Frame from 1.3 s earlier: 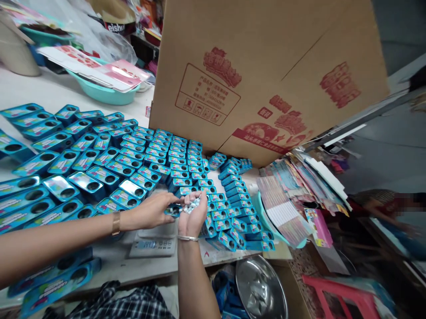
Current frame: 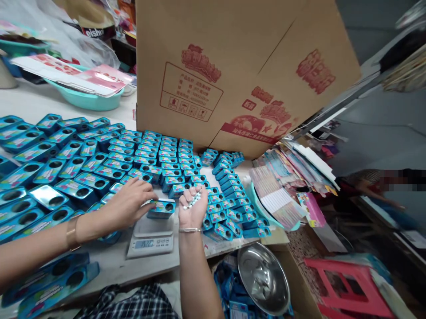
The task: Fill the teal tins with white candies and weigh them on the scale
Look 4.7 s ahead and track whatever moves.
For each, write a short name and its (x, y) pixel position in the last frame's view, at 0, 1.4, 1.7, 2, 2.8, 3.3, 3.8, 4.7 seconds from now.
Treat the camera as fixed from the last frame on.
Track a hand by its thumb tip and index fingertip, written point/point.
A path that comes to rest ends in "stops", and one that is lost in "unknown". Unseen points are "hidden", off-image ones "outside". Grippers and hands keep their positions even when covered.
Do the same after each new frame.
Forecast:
teal candy tin: (162, 208) (162, 208) (162, 208) (181, 223) (194, 228) stops
teal candy tin: (59, 288) (59, 288) (59, 288) (59, 288) (59, 288) (78, 299) (162, 214) (156, 212)
handful of white candies: (193, 200) (228, 216) (240, 227) (251, 237) (237, 230) (224, 226) (226, 225) (199, 212)
left hand: (158, 204)/(157, 204) (167, 188)/(164, 186) (161, 222)/(173, 191) (177, 222)/(186, 223) (67, 291)/(79, 251) (61, 318)/(89, 291) (157, 219)/(175, 204) (130, 226)/(133, 195)
right hand: (203, 184)/(199, 192) (235, 202)/(233, 209) (249, 213)/(247, 221) (260, 225)/(258, 232) (242, 214)/(244, 221) (228, 211)/(230, 218) (231, 210)/(231, 219) (206, 198)/(207, 203)

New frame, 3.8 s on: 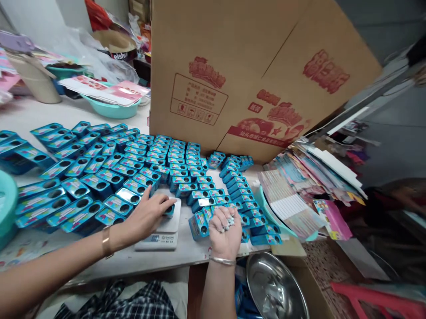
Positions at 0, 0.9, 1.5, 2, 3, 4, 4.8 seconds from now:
teal candy tin: (166, 208) (161, 205) (166, 206) (166, 207) (165, 207) (167, 207) (168, 187)
handful of white candies: (228, 222) (202, 209) (187, 199) (185, 198) (193, 200) (206, 204) (221, 210)
left hand: (162, 213)/(179, 200) (137, 215)/(142, 188) (166, 216)/(174, 199) (169, 213)/(175, 201) (163, 196)/(165, 197) (170, 202)/(170, 206) (164, 184)/(178, 185)
right hand: (233, 208)/(233, 217) (210, 197)/(210, 201) (199, 185)/(192, 191) (196, 183)/(189, 190) (201, 187)/(199, 194) (213, 189)/(214, 199) (229, 197)/(230, 206)

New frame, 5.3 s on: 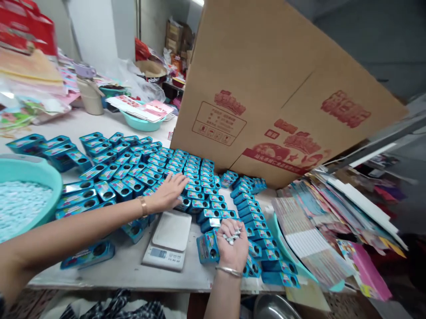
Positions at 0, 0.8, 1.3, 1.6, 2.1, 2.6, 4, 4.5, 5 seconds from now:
teal candy tin: (88, 255) (120, 252) (179, 217) (179, 217) (179, 217) (138, 200) outside outside (50, 190)
handful of white candies: (232, 236) (223, 231) (229, 232) (218, 223) (215, 224) (198, 209) hidden outside (143, 187)
left hand: (182, 197)/(190, 180) (115, 253)/(130, 239) (170, 216)/(171, 185) unknown
right hand: (239, 221)/(242, 230) (230, 215)/(232, 224) (234, 218)/(235, 226) (224, 210)/(225, 217) (222, 210)/(222, 217) (205, 195)/(204, 203) unknown

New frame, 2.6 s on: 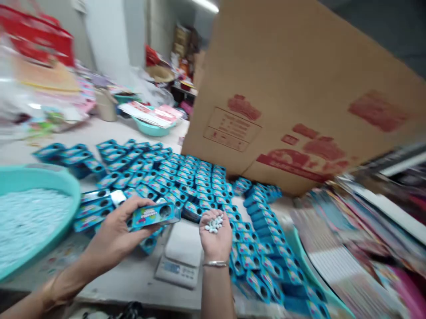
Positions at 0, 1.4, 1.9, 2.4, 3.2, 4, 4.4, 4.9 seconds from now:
teal candy tin: (153, 215) outside outside (68, 205) (194, 232) (194, 232) (195, 233) (192, 233)
handful of white candies: (214, 224) hidden (7, 211) (157, 199) (241, 249) (219, 229) (216, 229) (227, 228)
left hand: (155, 224)/(152, 207) outside outside (70, 213)/(72, 183) (170, 224)/(164, 189) (194, 243)/(199, 220) (199, 239)/(204, 225) (194, 240)/(196, 215)

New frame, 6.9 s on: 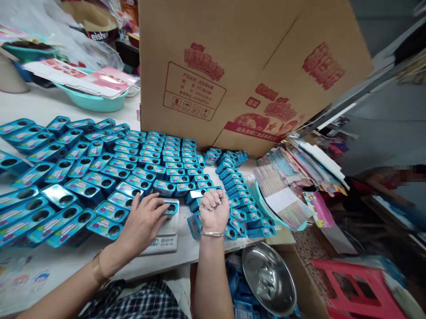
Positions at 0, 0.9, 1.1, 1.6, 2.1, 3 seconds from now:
handful of white candies: (217, 201) (196, 198) (192, 197) (195, 197) hidden hidden
left hand: (165, 214)/(171, 207) (150, 209)/(153, 197) (147, 211)/(151, 201) (154, 215)/(158, 204) (161, 214)/(161, 213) (160, 208)/(161, 187)
right hand: (221, 189)/(222, 197) (204, 183)/(198, 192) (200, 184)/(193, 192) (201, 184)/(197, 193) (232, 196)/(232, 205) (248, 206)/(249, 215)

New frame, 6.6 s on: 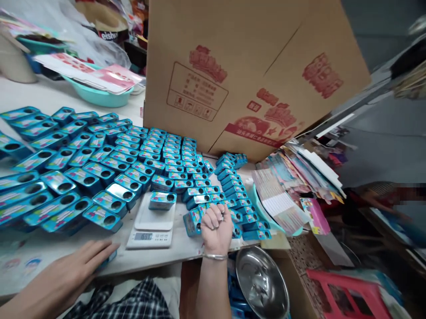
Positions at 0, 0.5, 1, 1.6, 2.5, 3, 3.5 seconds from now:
teal candy tin: (162, 200) (162, 200) (165, 197) (173, 186) (161, 198) stops
teal candy tin: (103, 261) (90, 260) (85, 259) stops
handful of white candies: hidden hidden (194, 204) (177, 199) (185, 205) (204, 203) (204, 203)
left hand: (86, 266)/(119, 246) (100, 257)/(116, 225) (158, 203)/(165, 192) (162, 204)/(178, 206) (158, 202)/(161, 191) (144, 197)/(145, 171) (133, 204)/(138, 183)
right hand: (224, 204)/(224, 213) (215, 198)/(214, 206) (203, 196)/(200, 200) (182, 190)/(180, 194) (192, 192)/(192, 197) (209, 189)/(209, 195) (208, 189)/(208, 195)

